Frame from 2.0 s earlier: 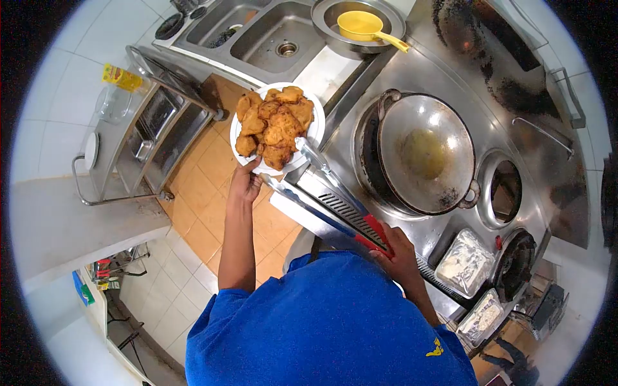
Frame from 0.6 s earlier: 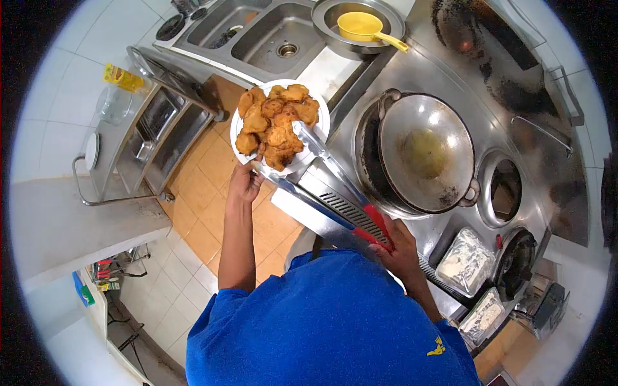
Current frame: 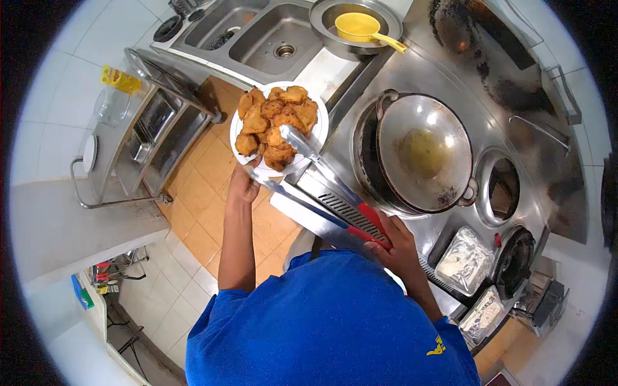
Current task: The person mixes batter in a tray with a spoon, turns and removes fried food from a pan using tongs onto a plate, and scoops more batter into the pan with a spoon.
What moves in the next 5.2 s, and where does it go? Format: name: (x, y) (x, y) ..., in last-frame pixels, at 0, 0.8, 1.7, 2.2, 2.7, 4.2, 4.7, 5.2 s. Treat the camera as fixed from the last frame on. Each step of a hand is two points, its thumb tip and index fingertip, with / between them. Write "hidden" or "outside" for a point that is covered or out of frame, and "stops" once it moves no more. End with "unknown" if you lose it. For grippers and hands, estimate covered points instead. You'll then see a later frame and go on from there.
white plate of fried fritters: (279, 128) (278, 120) (283, 92) (296, 88) (299, 87) stops
metal tongs with red handles: (323, 195) (325, 174) (345, 168) (340, 163) (340, 166) (349, 180) (358, 265) (453, 289)
left hand: (257, 158)/(255, 145) (255, 153)/(253, 141) (268, 112)/(268, 106) (282, 106)/(281, 100) (287, 106)/(286, 100) (274, 111)/(277, 117) (290, 235)/(289, 232) (436, 252)/(432, 249)
right hand: (365, 246)/(380, 208) (363, 226)/(377, 190) (364, 233)/(380, 206) (361, 228)/(376, 203) (358, 231)/(374, 206) (369, 248)/(386, 218) (402, 295)/(400, 262) (458, 321)/(462, 301)

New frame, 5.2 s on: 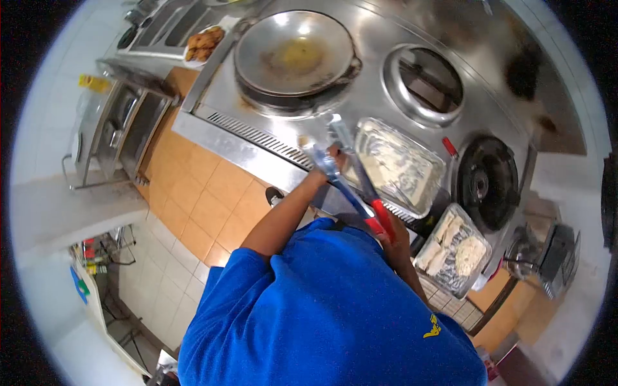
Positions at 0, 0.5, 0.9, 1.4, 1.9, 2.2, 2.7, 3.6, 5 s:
metal tongs with red handles: (351, 181) (488, 210) (407, 175) (305, 266) stops
large metal tray of batter: (396, 166) (392, 168) (323, 177) (318, 181) (316, 182) (313, 184) (311, 184) (290, 207) (290, 199)
metal spoon: hidden (395, 195) (349, 204) (347, 204) (336, 196) (333, 181) (338, 181) (284, 222) (308, 208)
left hand: (344, 155)/(342, 154) (344, 148)/(342, 146) (245, 185)/(254, 179) (241, 201)/(251, 196) (244, 208)/(255, 204) (246, 208)/(257, 207) (241, 197)/(252, 200) (228, 176)/(235, 184) (221, 171)/(233, 180)
right hand: (374, 232)/(383, 207) (463, 254)/(470, 246) (399, 208)/(417, 196) (408, 204)/(419, 192) (366, 209)/(371, 200) (362, 195)/(356, 185) (370, 216)/(352, 198) (287, 252)/(283, 239) (300, 276)/(280, 261)

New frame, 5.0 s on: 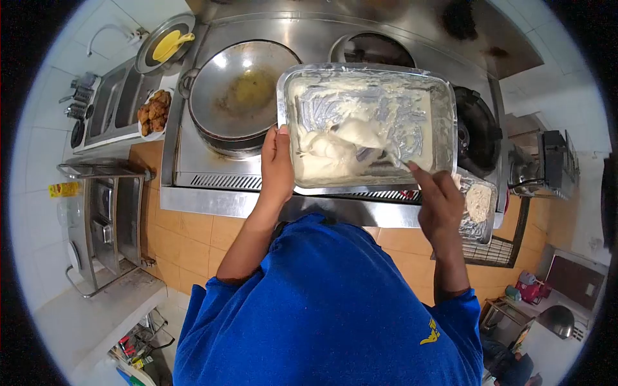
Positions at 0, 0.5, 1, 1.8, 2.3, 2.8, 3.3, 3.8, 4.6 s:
large metal tray of batter: (367, 128) (366, 129) (366, 128) (365, 130) (366, 128) (342, 110) (339, 109) stops
metal spoon: (379, 143) (387, 143) (438, 107) (387, 138) (375, 159) (372, 106) (352, 113) (343, 127) (325, 115)
left hand: (282, 127)/(297, 135) (279, 130)/(291, 139) (278, 128)/(292, 136) (279, 127)/(293, 132) (275, 131)/(289, 140) (278, 149)/(292, 152) (276, 147)/(289, 152) (276, 146)/(290, 154) (275, 150)/(291, 157)
right hand: (423, 188)/(409, 162) (433, 192)/(421, 164) (469, 171)/(461, 147) (429, 183)/(418, 156) (428, 185)/(409, 164) (420, 101)/(396, 93) (385, 104)/(370, 105) (377, 107)/(366, 116) (361, 113)/(339, 108)

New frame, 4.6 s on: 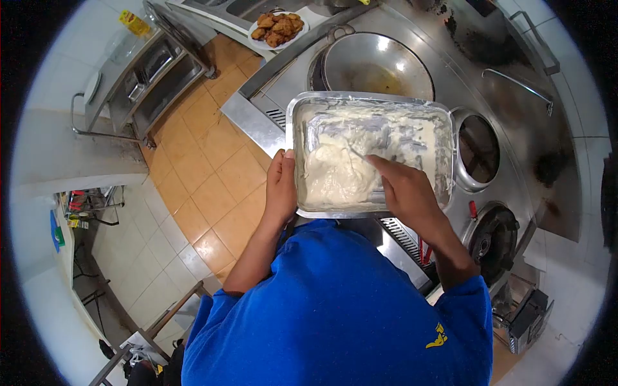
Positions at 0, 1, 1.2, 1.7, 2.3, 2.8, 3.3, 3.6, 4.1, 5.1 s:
large metal tray of batter: (370, 154) (365, 149) (364, 148) (364, 149) (352, 152) (253, 145) (246, 145) (247, 147) (246, 149) (242, 177)
metal spoon: (355, 153) (339, 174) (358, 155) (388, 150) (448, 146) (417, 92) (403, 96) (407, 85) (402, 78) (232, 215)
left hand: (289, 150)/(298, 166) (283, 129)/(295, 140) (283, 124)/(297, 132) (283, 132)/(296, 139) (261, 157)/(276, 157) (180, 193)/(190, 178) (180, 195)/(189, 182) (179, 197)/(188, 185) (176, 198)/(186, 188) (169, 191)/(182, 195)
right hand: (388, 177)/(372, 157) (380, 188)/(363, 181) (404, 177)/(385, 166) (426, 175)/(411, 162) (486, 177)/(468, 161) (436, 106)/(431, 98) (413, 120)/(414, 104) (419, 112)/(422, 95) (413, 107)/(415, 88) (267, 228)/(250, 215)

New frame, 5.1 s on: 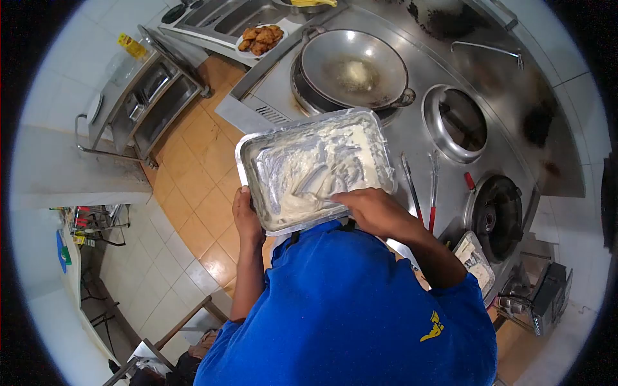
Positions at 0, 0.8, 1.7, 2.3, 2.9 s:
metal tongs with red handles: (421, 193) (421, 193) (421, 193) (421, 193) (430, 203)
metal spoon: (321, 198) (332, 167) (333, 192) stops
right hand: (352, 204)/(335, 197) (374, 181)/(357, 173) (369, 208)/(361, 192) (418, 218)/(431, 206) (417, 219)/(440, 206)

